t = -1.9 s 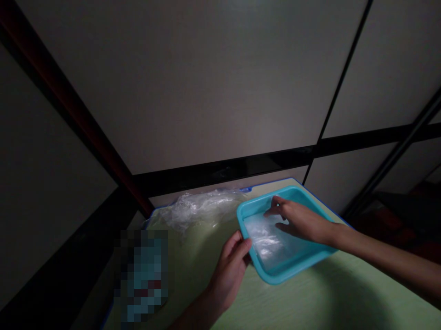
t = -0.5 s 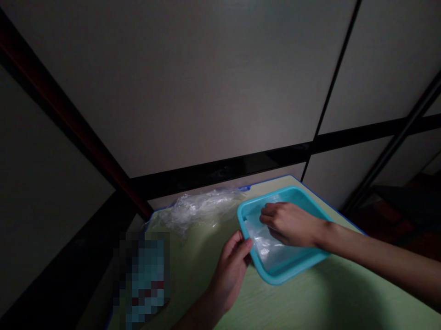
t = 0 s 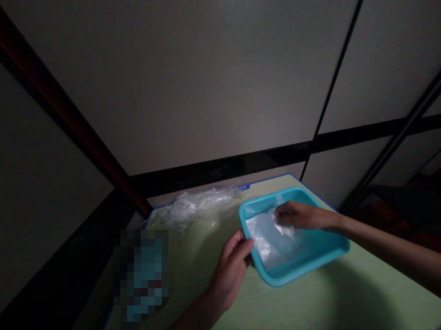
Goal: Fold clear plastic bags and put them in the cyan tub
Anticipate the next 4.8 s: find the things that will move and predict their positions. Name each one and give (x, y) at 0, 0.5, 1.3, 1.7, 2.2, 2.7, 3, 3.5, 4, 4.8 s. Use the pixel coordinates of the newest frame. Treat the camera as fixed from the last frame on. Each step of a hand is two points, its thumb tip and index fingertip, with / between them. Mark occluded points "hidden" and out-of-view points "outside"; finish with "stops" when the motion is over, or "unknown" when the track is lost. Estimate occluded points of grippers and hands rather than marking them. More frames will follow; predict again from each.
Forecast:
cyan plastic tub: (294, 237) (293, 237) (292, 237) (294, 237) (297, 240) (297, 240) (296, 238) (284, 221) (278, 199) (279, 197)
folded clear plastic bag: (274, 237) (274, 237) (272, 237) (274, 237) (275, 241) (278, 245) (276, 241) (272, 196) stops
left hand: (254, 239)/(258, 235) (254, 240)/(258, 235) (255, 240)/(258, 233) (255, 240)/(259, 234) (255, 241)/(259, 232) (256, 242)/(260, 237) (254, 240)/(259, 231) (253, 223)/(254, 219) (254, 198)/(250, 199) (255, 236)/(250, 233)
right hand: (279, 224)/(279, 226) (285, 228)/(282, 224) (282, 234)/(263, 226) (283, 230)/(269, 225) (270, 239)/(260, 223) (263, 246)/(255, 222) (269, 229)/(263, 217) (304, 209)/(302, 212) (308, 195)/(302, 186) (307, 198)/(300, 188)

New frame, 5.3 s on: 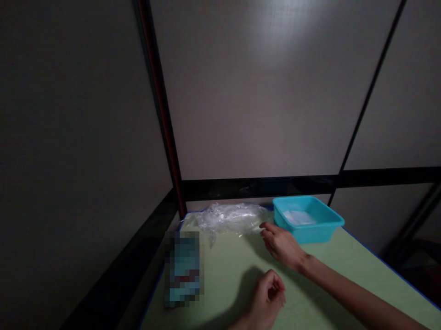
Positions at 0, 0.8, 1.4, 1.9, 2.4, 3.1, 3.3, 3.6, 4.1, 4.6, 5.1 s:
clear plastic bag with handles: hidden (240, 221) (240, 221) (240, 221) (239, 222) (243, 226) (243, 226) (241, 227) (247, 225) (287, 268) (281, 294)
left hand: (286, 296)/(283, 293) (281, 299)/(282, 291) (278, 291)/(278, 284) (279, 287)/(277, 281) (255, 248)/(252, 243) (238, 233)/(238, 234) (238, 235)/(239, 233) (234, 236)/(233, 230) (245, 230)/(248, 215) (267, 264)/(284, 269) (261, 275)/(272, 260)
right hand: (269, 240)/(261, 240) (262, 230)/(259, 213) (263, 227)/(258, 225) (262, 230)/(259, 233) (258, 233)/(256, 221) (256, 255)/(236, 255) (254, 255)/(238, 254) (256, 235)/(248, 227) (264, 223)/(257, 222) (279, 237)/(269, 239) (295, 241)/(281, 242)

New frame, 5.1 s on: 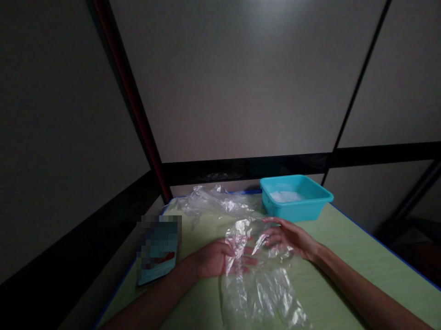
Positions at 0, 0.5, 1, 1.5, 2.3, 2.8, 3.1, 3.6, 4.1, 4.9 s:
clear plastic bag with handles: (259, 273) (256, 273) (256, 278) (258, 285) (250, 281) (252, 277) (256, 279) (252, 276) (257, 277) (256, 273)
left hand: (238, 255)/(252, 240) (233, 230)/(242, 222) (232, 236)/(237, 215) outside/(297, 312) (242, 250)/(245, 231) (240, 251)/(243, 230) (242, 251)/(242, 228) (230, 266)/(228, 240) (228, 281)/(223, 250) (229, 268)/(224, 238)
right hand: (277, 220)/(264, 222) (300, 277)/(270, 234) (293, 249)/(284, 237) (264, 256)/(256, 255) (252, 263)/(244, 237) (265, 267)/(261, 236) (283, 265)/(278, 236) (244, 254)/(243, 231) (220, 275)/(221, 248) (268, 262)/(268, 236)

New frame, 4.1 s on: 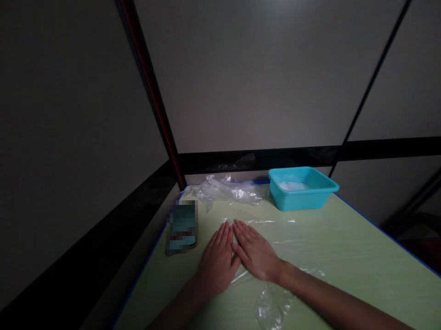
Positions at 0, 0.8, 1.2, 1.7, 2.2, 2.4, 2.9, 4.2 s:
left hand: (239, 253)/(234, 229) (240, 243)/(235, 220) (270, 284)/(255, 248) (256, 292)/(246, 257) (259, 295)/(246, 256) (262, 300)/(246, 259) stops
right hand: (233, 247)/(233, 227) (274, 240)/(274, 220) (274, 240)/(273, 220) (276, 242)/(272, 220) (260, 249)/(254, 226) (247, 266)/(240, 242) (257, 265)/(252, 236) (248, 273)/(244, 241)

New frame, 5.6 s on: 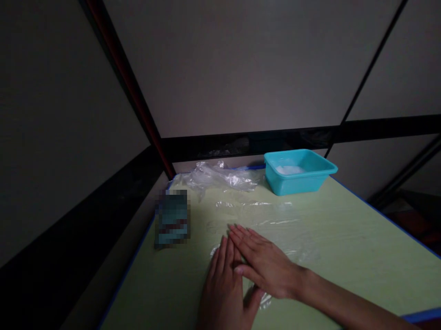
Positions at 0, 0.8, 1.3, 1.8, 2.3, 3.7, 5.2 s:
clear plastic bag with handles: (260, 237) (260, 238) (258, 239) (256, 239) (253, 233) (251, 234) (248, 233)
left hand: (256, 285)/(243, 247) (259, 293)/(230, 245) (256, 293)/(230, 245) (228, 291)/(216, 248) (236, 236)/(231, 207) (239, 241)/(226, 210) (233, 242)/(223, 210)
right hand: (234, 276)/(228, 237) (242, 296)/(228, 245) unknown

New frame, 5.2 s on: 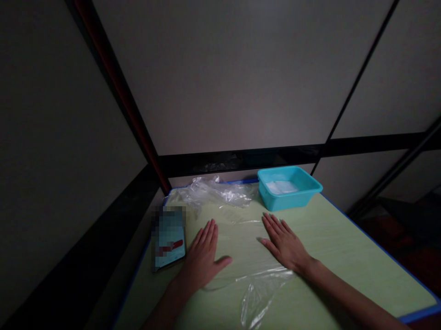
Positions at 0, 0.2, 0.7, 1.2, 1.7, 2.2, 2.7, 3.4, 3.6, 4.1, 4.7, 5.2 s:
left hand: (230, 259)/(219, 226) (228, 260)/(219, 227) (228, 260)/(219, 227) (223, 247)/(215, 224) (217, 233)/(214, 213) (227, 228)/(230, 213) (226, 230)/(231, 214) unknown

